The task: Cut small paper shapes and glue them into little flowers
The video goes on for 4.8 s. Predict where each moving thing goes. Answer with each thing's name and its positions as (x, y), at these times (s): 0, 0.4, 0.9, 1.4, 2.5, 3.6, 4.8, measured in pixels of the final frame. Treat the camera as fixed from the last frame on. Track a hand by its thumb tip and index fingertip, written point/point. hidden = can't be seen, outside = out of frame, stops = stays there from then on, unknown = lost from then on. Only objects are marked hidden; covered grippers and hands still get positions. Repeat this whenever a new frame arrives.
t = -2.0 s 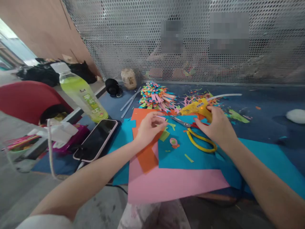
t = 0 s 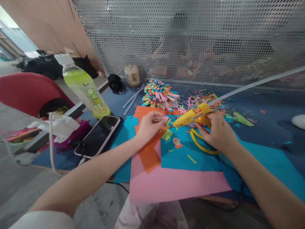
yellow hot glue gun: (196, 114) (196, 115) (197, 114) (225, 105) hidden (229, 121) (229, 121)
small green paper strip: (169, 126) (169, 126) (169, 126) (170, 127) (171, 129) (172, 129) (177, 132)
left hand: (167, 121)/(164, 118) (168, 120)/(164, 118) (169, 120)/(165, 118) (171, 122)/(167, 119) (173, 123)/(168, 120) (173, 124)/(169, 120) (178, 129)/(174, 122)
right hand: (195, 125)/(203, 120) (197, 125)/(203, 120) (197, 125)/(201, 119) (216, 115)/(230, 109) unknown

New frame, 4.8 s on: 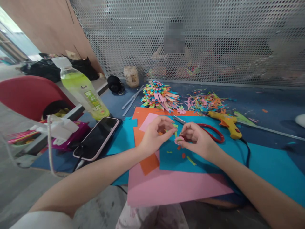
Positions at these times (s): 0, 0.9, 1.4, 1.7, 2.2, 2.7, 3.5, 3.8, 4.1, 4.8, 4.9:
pink paper flower with green center: (179, 140) (181, 137) (182, 137) (182, 138) (182, 138) (183, 138) (182, 141) (183, 142) (180, 134) stops
small green paper strip: (176, 134) (178, 136) (179, 132) (178, 132) (178, 135) (179, 133) (180, 150) (185, 150) (186, 142) stops
left hand: (177, 130)/(172, 123) (180, 131)/(175, 123) (177, 134)/(176, 124) (178, 134)/(177, 124) (178, 135)/(177, 125) (178, 134)/(175, 123) (179, 134)/(180, 130) (181, 139)/(180, 131) (178, 132)/(176, 126) stops
right hand: (176, 142)/(184, 133) (179, 141)/(186, 133) (180, 139)/(186, 133) (180, 139)/(186, 133) (179, 141)/(185, 134) (181, 139)/(186, 134) (184, 144)/(185, 146) (185, 142)/(186, 144) (187, 133)/(187, 131) (183, 139)/(187, 142) (183, 139)/(187, 142)

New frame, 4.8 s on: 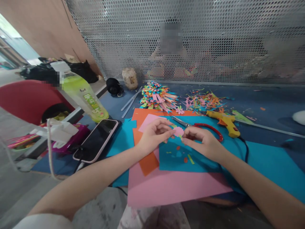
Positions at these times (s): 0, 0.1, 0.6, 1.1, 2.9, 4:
yellow hot glue gun: (226, 120) (226, 120) (226, 120) (226, 120) (233, 104) (200, 111)
pink paper flower with green center: (178, 132) (179, 133) (180, 134) (181, 135) (172, 127) (167, 124)
small green paper strip: (182, 139) (183, 140) (184, 141) hidden (178, 134) (172, 129)
left hand: (177, 132)/(173, 126) (178, 134)/(173, 127) (179, 137)/(175, 128) (178, 137)/(175, 129) (171, 127)/(170, 124) (167, 123)/(165, 122)
right hand: (182, 139)/(186, 142) (182, 139)/(185, 142) (182, 139)/(183, 142) (182, 139)/(184, 143) (228, 108)/(238, 109) (200, 121)/(208, 115)

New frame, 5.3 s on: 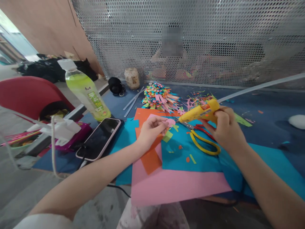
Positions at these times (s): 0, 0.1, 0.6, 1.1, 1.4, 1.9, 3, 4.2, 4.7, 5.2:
yellow hot glue gun: (204, 111) (205, 109) (222, 114) (225, 123) stops
pink paper flower with green center: (171, 123) (172, 123) (172, 124) (180, 130) (179, 130) (180, 131) (180, 132) (184, 134) (184, 137) (184, 138)
small green paper strip: (176, 128) (178, 129) (178, 130) (185, 138) stops
left hand: (171, 123)/(168, 121) (171, 123)/(168, 122) (171, 124)/(169, 122) (178, 130)/(174, 129) (178, 130)/(175, 129) (178, 131)/(175, 129) (179, 132)/(177, 130) (181, 135)/(177, 132) (183, 135)/(180, 133) (174, 127)/(174, 125)
right hand: (203, 120)/(209, 114) (204, 118)/(211, 113) (219, 118)/(231, 116) (193, 128)/(194, 126) (186, 143)/(186, 142) (185, 146)/(186, 144) (187, 144)/(186, 144) (187, 140)/(190, 143) (189, 136)/(185, 136) (189, 138)/(187, 139)

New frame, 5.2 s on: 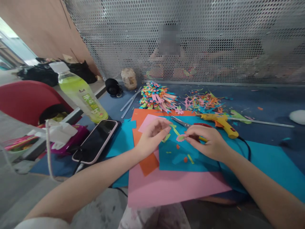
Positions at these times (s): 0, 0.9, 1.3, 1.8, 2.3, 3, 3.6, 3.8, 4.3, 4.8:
left hand: (170, 127)/(170, 125) (175, 144)/(180, 136) (174, 142)/(180, 139) (174, 143)/(180, 140) (174, 142)/(179, 137) (175, 144)/(179, 139) (175, 142)/(179, 137) (175, 142)/(179, 137) (172, 135)/(174, 125) (176, 135)/(176, 127)

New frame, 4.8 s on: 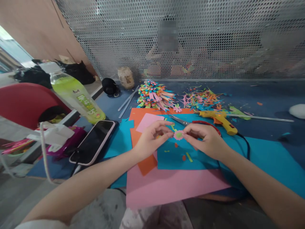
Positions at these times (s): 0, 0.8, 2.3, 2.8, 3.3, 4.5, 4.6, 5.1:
left hand: (173, 134)/(173, 125) (168, 128)/(167, 118) (170, 130)/(173, 126) (172, 133)/(173, 133) (172, 134)/(173, 138) (173, 134)/(173, 137) (173, 134)/(173, 137) (171, 130)/(173, 129)

